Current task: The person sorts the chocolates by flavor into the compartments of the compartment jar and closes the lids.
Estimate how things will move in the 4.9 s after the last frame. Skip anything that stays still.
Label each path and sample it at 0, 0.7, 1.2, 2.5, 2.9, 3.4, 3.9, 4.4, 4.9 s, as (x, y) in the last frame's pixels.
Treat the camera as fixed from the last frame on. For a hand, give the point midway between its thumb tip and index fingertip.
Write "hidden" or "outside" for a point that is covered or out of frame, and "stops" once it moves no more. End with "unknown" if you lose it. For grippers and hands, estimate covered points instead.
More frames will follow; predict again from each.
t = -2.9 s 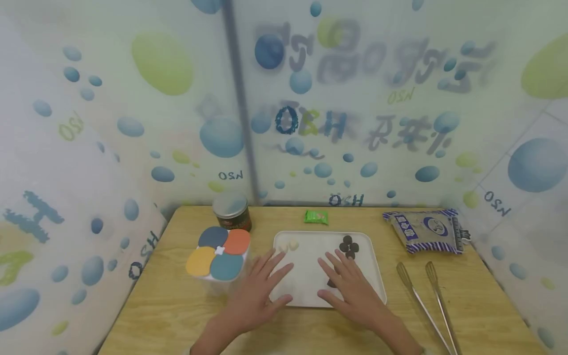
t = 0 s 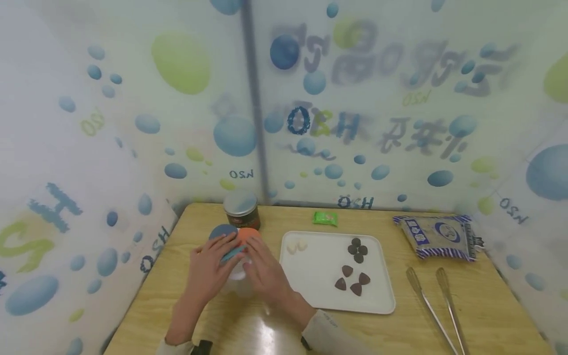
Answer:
metal tongs: (440, 312) (440, 312) (440, 312) (440, 312) (432, 303) (422, 289) (390, 285) (383, 286) (383, 288)
teal compartment lid: (233, 253) (228, 239) stops
left hand: (237, 248) (242, 235) stops
right hand: (241, 253) (239, 253) (247, 266) (436, 291) (439, 319) (430, 306) (401, 303) (393, 303) (393, 306)

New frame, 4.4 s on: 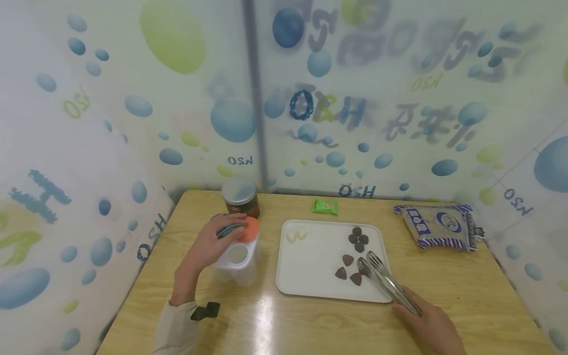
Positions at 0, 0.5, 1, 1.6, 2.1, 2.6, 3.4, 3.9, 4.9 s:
metal tongs: (389, 282) (389, 283) (388, 285) (384, 280) (377, 285) (374, 283) (338, 270) (284, 263) (290, 268)
brown triangular chocolate: (365, 271) (365, 271) (364, 272) (354, 266) (351, 269) (351, 268) (316, 252) (259, 249) hidden
right hand: (393, 294) (393, 296) (390, 298) (389, 293) (384, 299) (383, 298) (347, 284) (296, 278) (298, 278)

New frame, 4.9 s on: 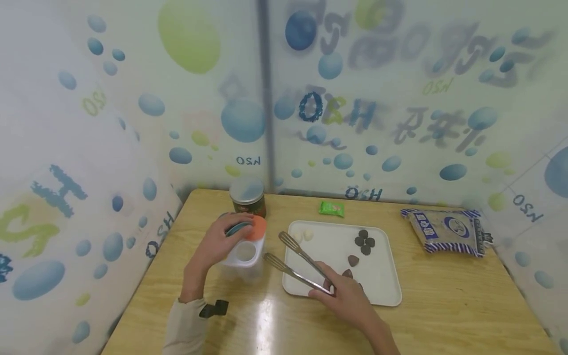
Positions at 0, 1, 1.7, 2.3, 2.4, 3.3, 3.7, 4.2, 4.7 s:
metal tongs: (302, 266) (369, 272) (373, 275) (376, 278) (375, 278) (353, 266) (319, 260) (281, 261) (283, 263)
brown triangular chocolate: (353, 260) (353, 260) (353, 260) (353, 260) (352, 259) (326, 245) (286, 242) (245, 249) hidden
right hand: (305, 278) (377, 286) (382, 289) (383, 292) (383, 291) (361, 278) (326, 272) (290, 272) (291, 275)

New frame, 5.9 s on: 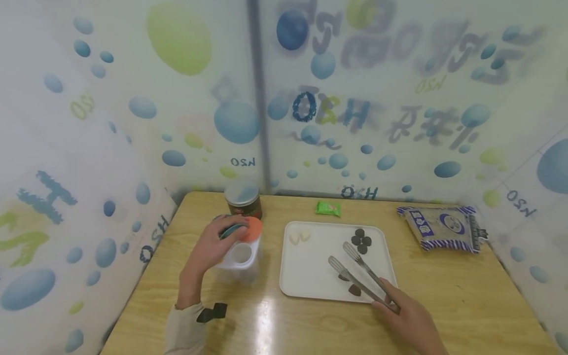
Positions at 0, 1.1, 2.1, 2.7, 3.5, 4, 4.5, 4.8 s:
metal tongs: (363, 277) (382, 303) (341, 277) (293, 259) (298, 271) (293, 272) (292, 276) (300, 271)
brown triangular chocolate: (354, 290) (356, 286) (313, 261) (260, 247) (265, 269) (265, 269) (265, 272) (271, 267)
right hand: (370, 290) (391, 318) (349, 290) (301, 271) (304, 280) (303, 280) (302, 281) (311, 279)

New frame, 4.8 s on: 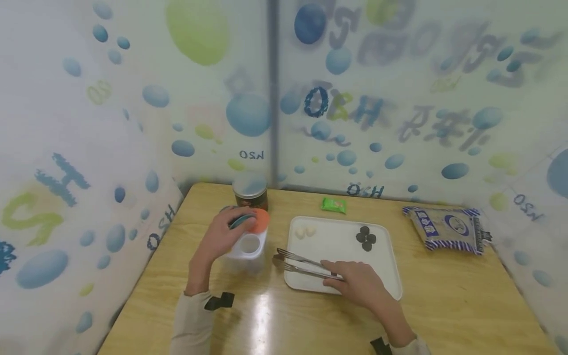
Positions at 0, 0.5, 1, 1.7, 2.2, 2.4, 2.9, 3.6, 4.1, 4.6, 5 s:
metal tongs: (307, 265) (307, 245) (292, 254) (358, 271) (377, 284) (375, 285) (371, 287) (371, 289) (351, 272) (292, 256) (298, 257)
brown triangular chocolate: (279, 260) (270, 229) (255, 246) hidden hidden hidden hidden hidden hidden hidden hidden
brown triangular chocolate: (350, 269) (350, 269) (350, 269) (350, 269) (350, 269) (350, 269) (346, 269) (345, 271) (322, 252) (256, 241) hidden
right hand: (317, 273) (318, 257) (302, 265) (364, 287) (384, 298) (383, 301) (378, 302) (378, 303) (359, 286) (302, 267) (304, 267)

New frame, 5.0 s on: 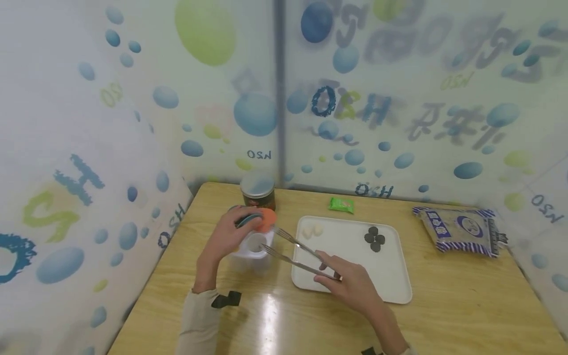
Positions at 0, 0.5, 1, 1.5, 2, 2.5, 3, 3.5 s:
metal tongs: (304, 257) (362, 261) (395, 264) (397, 264) (403, 263) (455, 299) (451, 300) (448, 294)
teal compartment lid: (248, 220) (246, 221) (247, 221) (253, 225) (256, 245) stops
right hand: (311, 267) (366, 275) (393, 277) (393, 277) (403, 277) (456, 316) (451, 321) (448, 294)

